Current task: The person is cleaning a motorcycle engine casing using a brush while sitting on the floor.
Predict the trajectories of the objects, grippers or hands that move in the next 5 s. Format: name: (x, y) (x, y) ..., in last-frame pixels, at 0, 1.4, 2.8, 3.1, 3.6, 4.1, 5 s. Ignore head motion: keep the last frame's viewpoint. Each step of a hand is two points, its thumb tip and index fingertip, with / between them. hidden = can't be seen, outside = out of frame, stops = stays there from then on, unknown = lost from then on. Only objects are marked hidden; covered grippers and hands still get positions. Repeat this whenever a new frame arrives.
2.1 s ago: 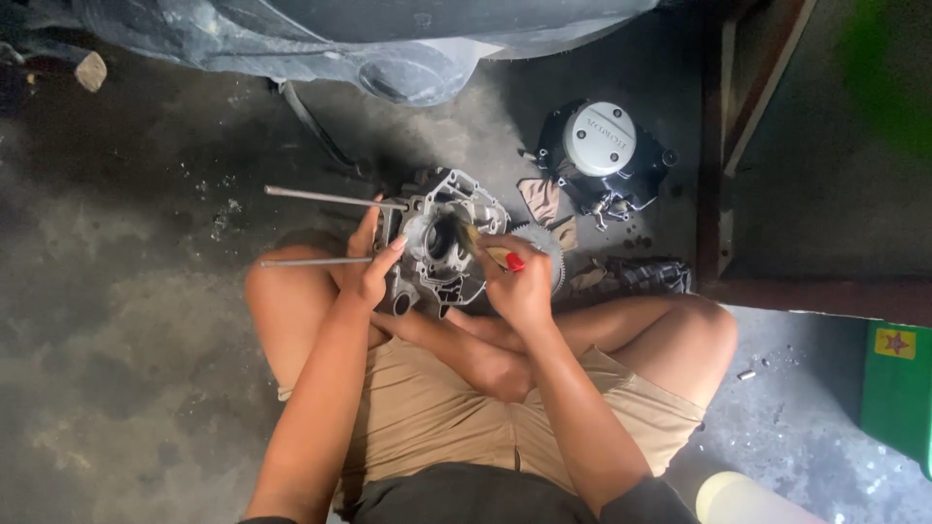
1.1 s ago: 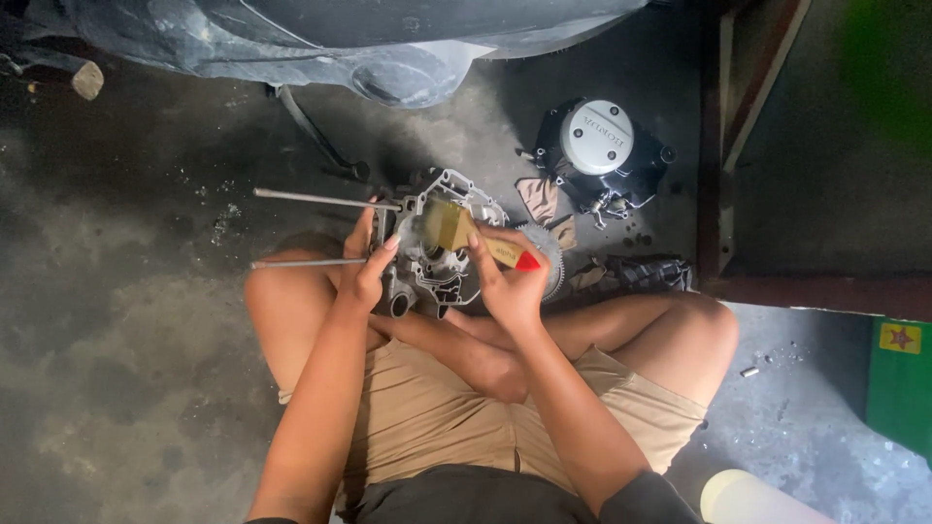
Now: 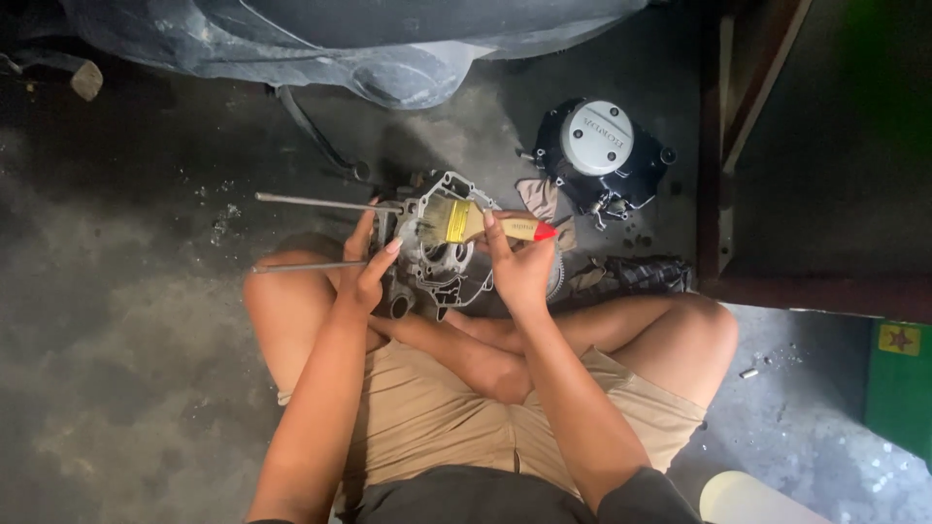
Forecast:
wooden paintbrush with red tip: (485, 223) (478, 248) (453, 259) (465, 241) (481, 251) (485, 255) (491, 255)
right hand: (489, 216)/(493, 216) (484, 239)/(485, 241) (438, 289)/(442, 268) (475, 249)/(465, 253) (481, 256)/(482, 252) (485, 259)/(486, 255) (489, 259)/(487, 253)

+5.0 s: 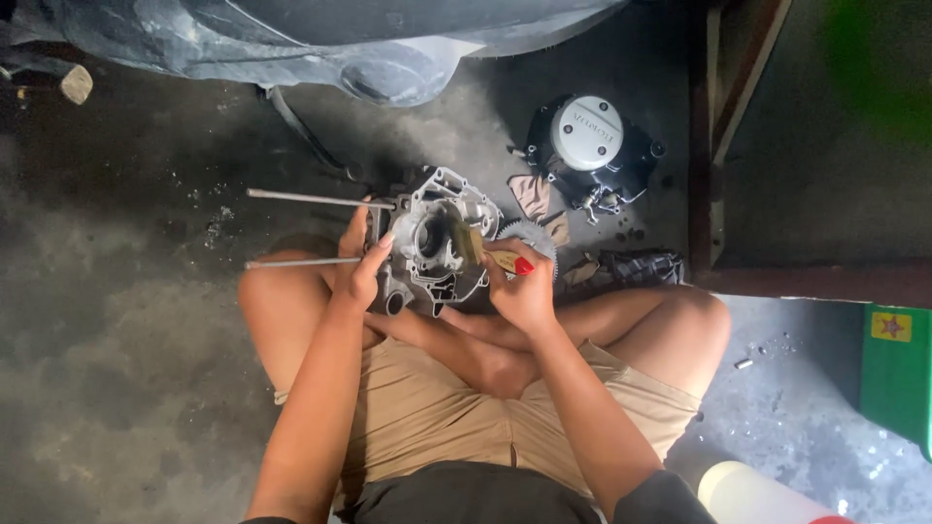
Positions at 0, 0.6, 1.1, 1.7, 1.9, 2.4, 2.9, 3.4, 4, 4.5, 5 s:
wooden paintbrush with red tip: (488, 252) (447, 264) (474, 232) (474, 234) (476, 223) (485, 223) (487, 219) (481, 218) (477, 223) (486, 229) (476, 244)
right hand: (485, 255)/(484, 250) (433, 286)/(438, 279) (475, 229)/(479, 228) (476, 230)/(478, 229) (484, 216)/(482, 220) (495, 210)/(495, 218) (503, 204)/(503, 214) (491, 206)/(492, 210) (484, 214)/(484, 215) (494, 227)/(495, 225) (486, 239)/(487, 236)

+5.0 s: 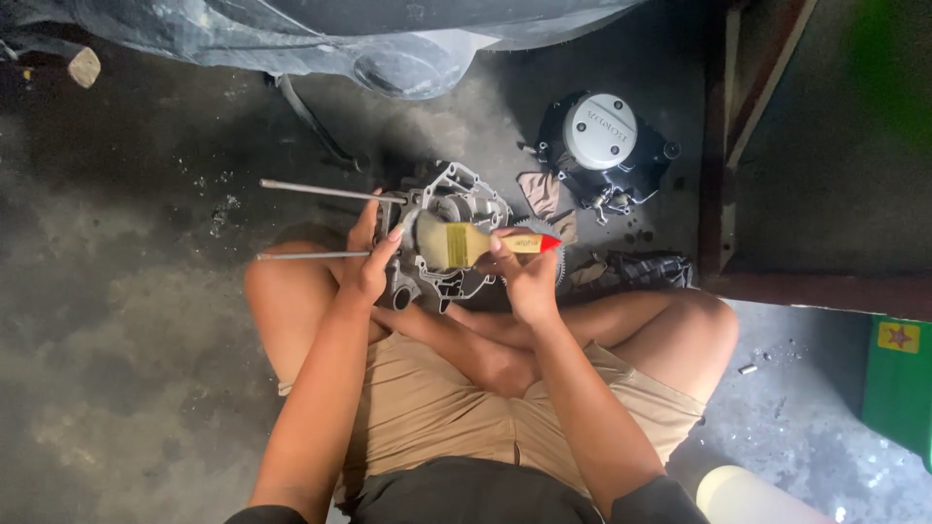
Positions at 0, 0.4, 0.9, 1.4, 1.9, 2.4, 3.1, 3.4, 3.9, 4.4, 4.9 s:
wooden paintbrush with red tip: (486, 243) (469, 251) (465, 239) (458, 256) (480, 240) (483, 233) (472, 245) (487, 229) (486, 242) (488, 225) (493, 214)
right hand: (496, 239)/(497, 235) (469, 252)/(475, 244) (467, 247)/(469, 244) (462, 262)/(460, 264) (473, 246)/(474, 243) (478, 236)/(480, 230) (469, 247)/(475, 243) (485, 230)/(493, 226) (486, 233)/(486, 237) (496, 216)/(494, 224) (496, 210)/(498, 219)

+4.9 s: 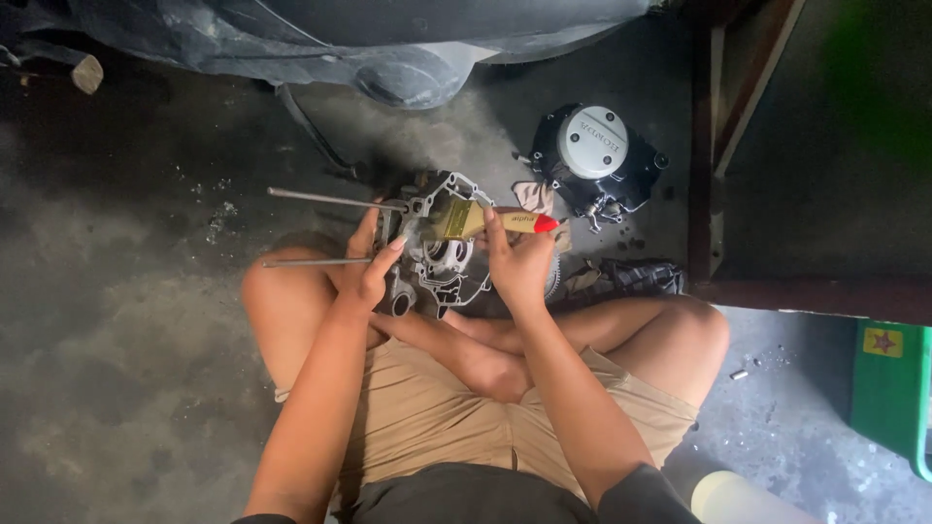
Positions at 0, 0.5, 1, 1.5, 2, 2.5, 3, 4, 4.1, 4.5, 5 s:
wooden paintbrush with red tip: (489, 220) (471, 249) (488, 250) (471, 249) (474, 250) (490, 257) (475, 247) (486, 236) (485, 240) (492, 228) (488, 244)
left hand: (405, 242)/(382, 195) (392, 244)/(396, 209) (411, 235)/(384, 193) stops
right hand: (493, 215)/(494, 224) (477, 259)/(476, 258) (491, 255)/(487, 248) (471, 253)/(462, 254) (481, 260)/(472, 257) (491, 256)/(488, 254) (472, 251)/(468, 250) (481, 232)/(482, 236) (485, 239)/(485, 246) (490, 222)/(496, 221) (496, 232)/(494, 242)

